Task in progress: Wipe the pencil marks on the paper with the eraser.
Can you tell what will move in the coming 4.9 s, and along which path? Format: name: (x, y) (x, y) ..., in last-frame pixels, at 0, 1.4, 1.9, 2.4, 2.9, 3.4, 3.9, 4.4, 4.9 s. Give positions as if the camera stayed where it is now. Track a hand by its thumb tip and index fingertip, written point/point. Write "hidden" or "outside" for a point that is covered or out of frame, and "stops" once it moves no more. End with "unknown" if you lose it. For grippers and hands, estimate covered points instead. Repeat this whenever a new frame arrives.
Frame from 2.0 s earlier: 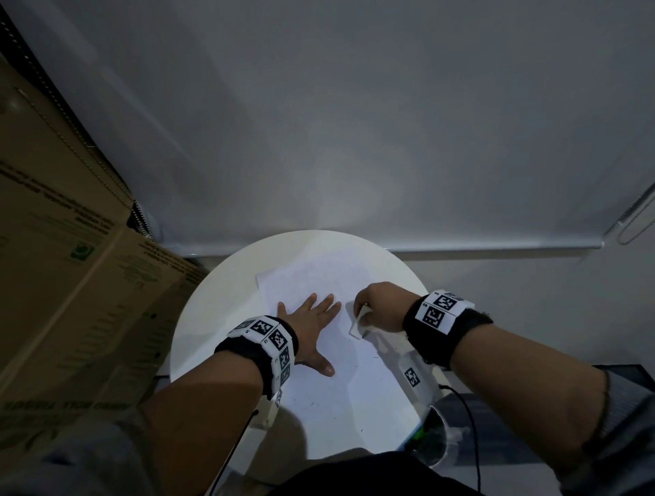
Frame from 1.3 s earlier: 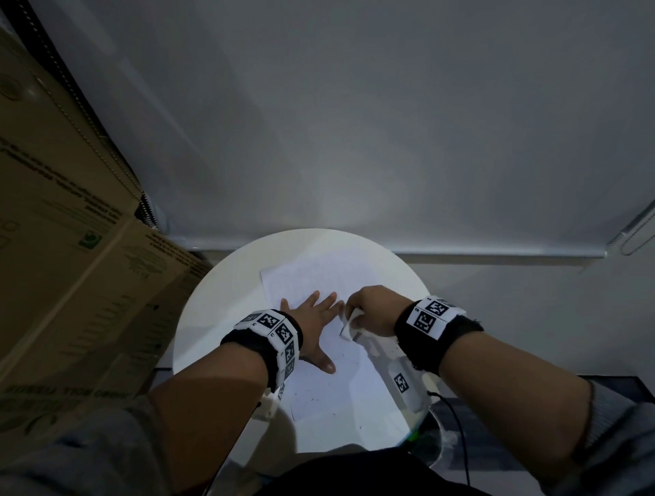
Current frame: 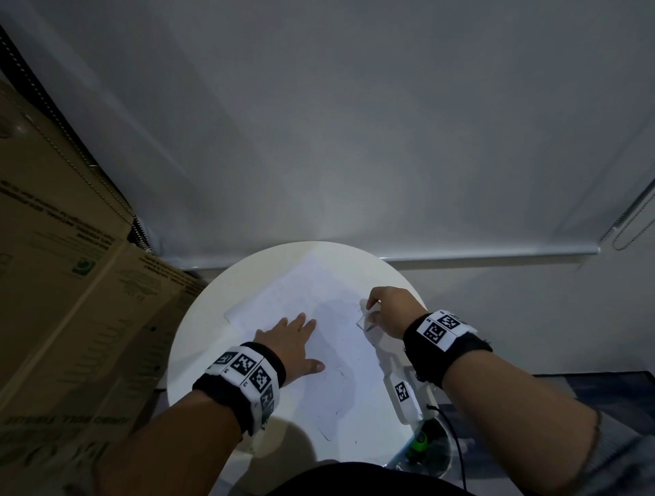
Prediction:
white eraser: (367, 319) (376, 330) (360, 319) (352, 338) (360, 315) (360, 321) (357, 343) (371, 349) (357, 327)
left hand: (322, 363)/(313, 317) (309, 334)/(296, 289) (321, 364)/(327, 306) (328, 375)/(332, 312) (335, 374)/(333, 311) (338, 376)/(341, 314) stops
right hand: (376, 312)/(370, 306) (393, 322)/(383, 319) (371, 311)/(366, 306) (359, 330)/(357, 329) (367, 311)/(366, 310) (363, 322)/(367, 318) (365, 338)/(365, 334) (380, 344)/(380, 341) (362, 327)/(368, 323)

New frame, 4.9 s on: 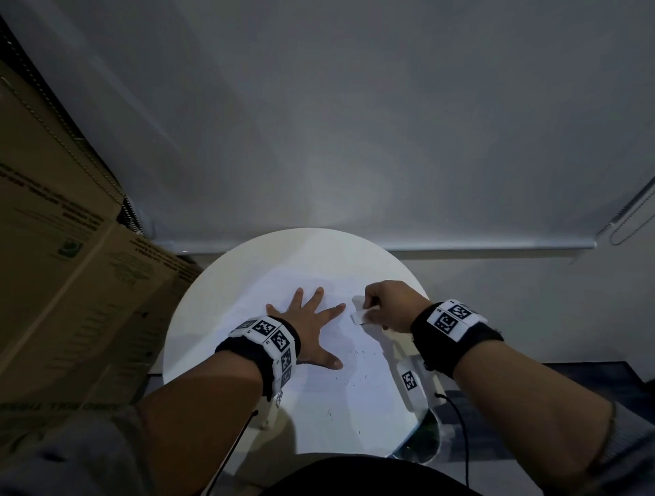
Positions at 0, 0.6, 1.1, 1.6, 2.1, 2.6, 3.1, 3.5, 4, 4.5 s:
white eraser: (360, 317) (353, 307) (354, 346) (355, 314) (346, 342) (348, 318) (344, 349) (346, 335) (349, 339) (349, 341)
left hand: (341, 365)/(343, 303) (340, 365)/(341, 302) (340, 365)/(341, 302) (322, 371)/(331, 304) (324, 365)/(330, 304) stops
right hand: (365, 317)/(371, 312) (360, 304)/(363, 304) (360, 338)/(364, 336) (363, 310)/(368, 309) (356, 339)/(356, 338) (354, 316)/(356, 314) (355, 347)/(355, 345) (355, 333)/(355, 330) (359, 340)/(359, 337) (354, 340)/(355, 335)

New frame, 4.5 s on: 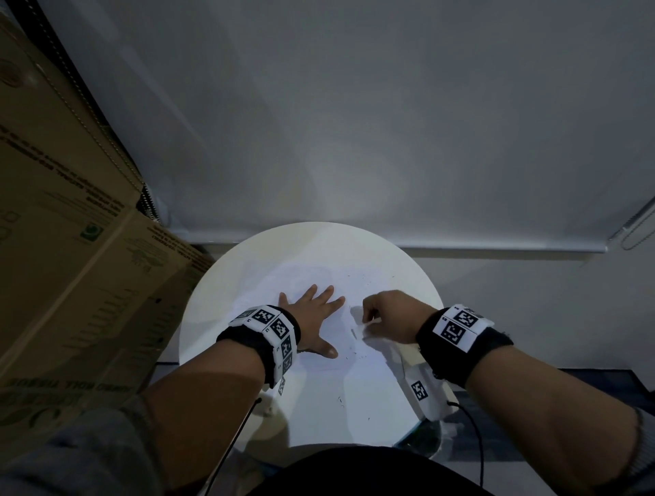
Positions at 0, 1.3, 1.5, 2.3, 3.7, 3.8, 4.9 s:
white eraser: (360, 331) (359, 344) (359, 339) (358, 361) (366, 307) (339, 321) (349, 318)
white sheet of paper: (316, 317) (316, 317) (315, 315) (308, 313) (303, 309) stops
left hand: (333, 355)/(341, 296) (333, 355)/(341, 296) (333, 356)/(341, 296) (338, 356)/(344, 298) (320, 351)/(340, 290) stops
right hand: (365, 331)/(366, 326) (364, 344)/(367, 340) (362, 340)/(366, 335) (364, 359)/(368, 356) (367, 308)/(369, 308) (351, 324)/(353, 323) (352, 319)/(356, 318)

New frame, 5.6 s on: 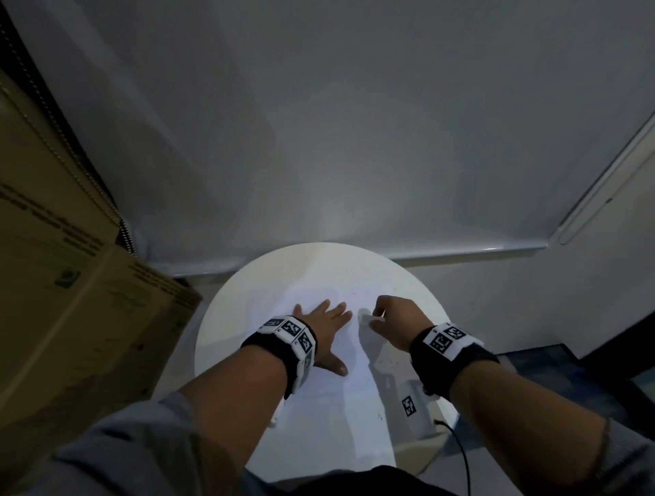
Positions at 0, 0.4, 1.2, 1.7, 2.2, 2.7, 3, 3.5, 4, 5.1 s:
white eraser: (369, 319) (377, 329) (369, 351) (378, 334) (356, 340) (368, 322) (375, 325) (367, 346) (379, 331) (360, 347)
right hand: (371, 319)/(376, 316) (384, 332)/(387, 326) (377, 350)/(381, 345) (387, 332)/(391, 330) (364, 340)/(369, 336) (374, 321)/(376, 318) (383, 326)/(386, 322) (375, 346)/(379, 341) (388, 332)/(395, 329) (369, 348)/(373, 342)

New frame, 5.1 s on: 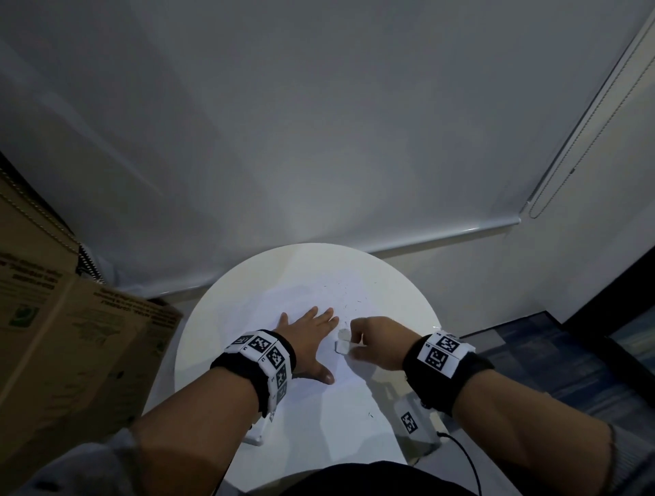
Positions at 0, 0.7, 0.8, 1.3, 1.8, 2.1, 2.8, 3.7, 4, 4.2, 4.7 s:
white eraser: (344, 347) (357, 332) (357, 332) (348, 350) (352, 345) (359, 356) (353, 357) (353, 329) (361, 312) (347, 327) (348, 303)
left hand: (332, 379)/(336, 315) (332, 378)/(336, 315) (332, 378)/(336, 315) (332, 378)/(335, 314) (332, 377)/(336, 314) (333, 379)/(337, 314) (332, 379)/(336, 314) (332, 378)/(334, 311) (331, 377)/(318, 303) (332, 377)/(318, 303) (315, 352)/(309, 296)
right hand: (352, 346)/(357, 340) (366, 332)/(369, 326) (366, 332)/(368, 326) (356, 347)/(359, 340) (361, 342)/(365, 337) (367, 352)/(368, 345) (360, 353)/(363, 347) (361, 331)/(366, 327) (367, 313)/(371, 311) (356, 324)/(361, 322) (352, 303)/(357, 302)

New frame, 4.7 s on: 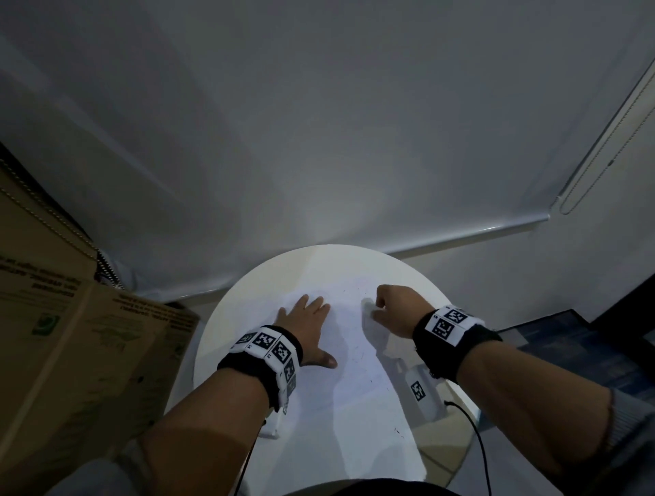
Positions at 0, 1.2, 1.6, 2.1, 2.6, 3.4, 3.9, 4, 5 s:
white eraser: (369, 309) (355, 296) (344, 308) (368, 296) (364, 337) (389, 337) (385, 331) (382, 347) (386, 331)
left hand: (335, 361)/(328, 301) (334, 363)/(326, 301) (334, 363)/(326, 301) (335, 363)/(326, 301) (335, 362)/(325, 301) (353, 382)/(352, 320) (355, 375)/(362, 326) (355, 374)/(362, 325) (359, 375)/(360, 320)
right hand: (373, 310)/(378, 308) (360, 294)/(366, 295) (351, 309)/(356, 307) (373, 294)/(379, 296) (373, 336)/(377, 331) (397, 336)/(402, 332) (392, 332)/(397, 328) (391, 347)/(395, 343) (393, 331)/(399, 328)

